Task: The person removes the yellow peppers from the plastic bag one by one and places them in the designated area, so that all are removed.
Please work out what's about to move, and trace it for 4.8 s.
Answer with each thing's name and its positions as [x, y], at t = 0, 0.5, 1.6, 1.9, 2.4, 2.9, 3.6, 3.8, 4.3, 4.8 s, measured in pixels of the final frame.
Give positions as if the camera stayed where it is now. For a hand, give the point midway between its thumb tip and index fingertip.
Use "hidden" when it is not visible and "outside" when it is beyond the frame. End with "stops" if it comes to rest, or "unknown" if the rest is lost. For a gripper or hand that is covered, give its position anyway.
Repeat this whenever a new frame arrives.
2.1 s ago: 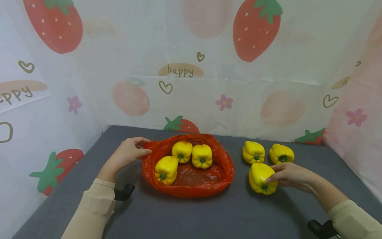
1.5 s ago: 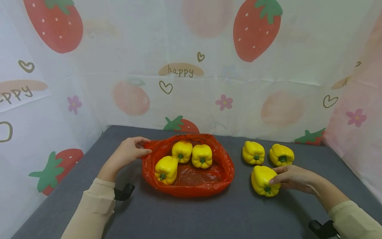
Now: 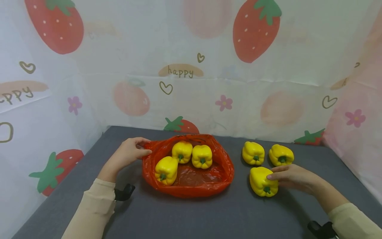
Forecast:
yellow bell pepper: [167, 171] [167, 171] [167, 171] [167, 171] [167, 171] [165, 171] [165, 170] [166, 170] [169, 167] [180, 163]
right hand: [262, 169] [247, 157] [186, 158] [179, 160] [175, 160] [172, 162] [172, 163] [173, 162] [176, 160] [187, 156]

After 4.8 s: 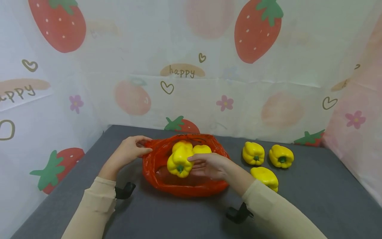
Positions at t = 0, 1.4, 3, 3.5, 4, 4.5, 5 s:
yellow bell pepper: [180, 162] [239, 152] hidden hidden [295, 181] stops
right hand: [188, 155] [241, 149] unknown

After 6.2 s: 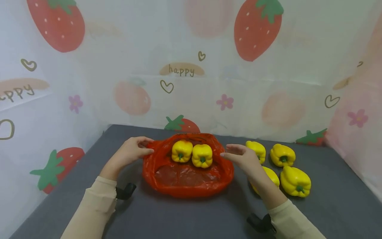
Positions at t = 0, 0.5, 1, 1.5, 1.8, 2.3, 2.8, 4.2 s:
right hand: [219, 147] [204, 140] [199, 143] [198, 147] [199, 148] [200, 149] [200, 146] [204, 145]

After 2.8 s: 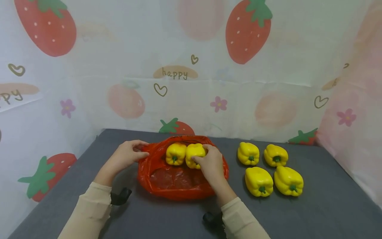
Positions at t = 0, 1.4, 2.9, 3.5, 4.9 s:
yellow bell pepper: [195, 155] [198, 154] [228, 152] [249, 151] [290, 146]
right hand: [195, 148] [199, 147] [229, 145] [249, 144] [287, 141]

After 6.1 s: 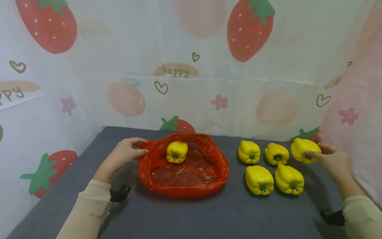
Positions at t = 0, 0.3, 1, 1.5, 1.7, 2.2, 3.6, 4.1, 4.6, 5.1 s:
right hand: [302, 145] [301, 147] [300, 149] [301, 149] [302, 146] [291, 137] [215, 142] [195, 146] [186, 148] [186, 148]

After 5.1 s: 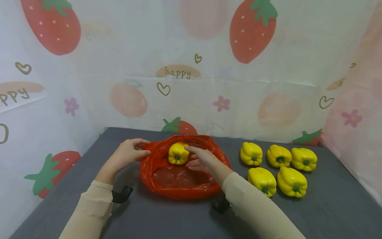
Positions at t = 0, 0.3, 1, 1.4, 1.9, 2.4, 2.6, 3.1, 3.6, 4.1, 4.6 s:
yellow bell pepper: [178, 153] [178, 153] [179, 153] [179, 154] [180, 155] [184, 156] [186, 157] [191, 159] [199, 158] [209, 157] [219, 156]
right hand: [187, 149] [186, 149] [183, 148] [184, 149] [185, 151] [188, 152] [190, 154] [196, 154] [204, 154] [213, 152] [222, 152]

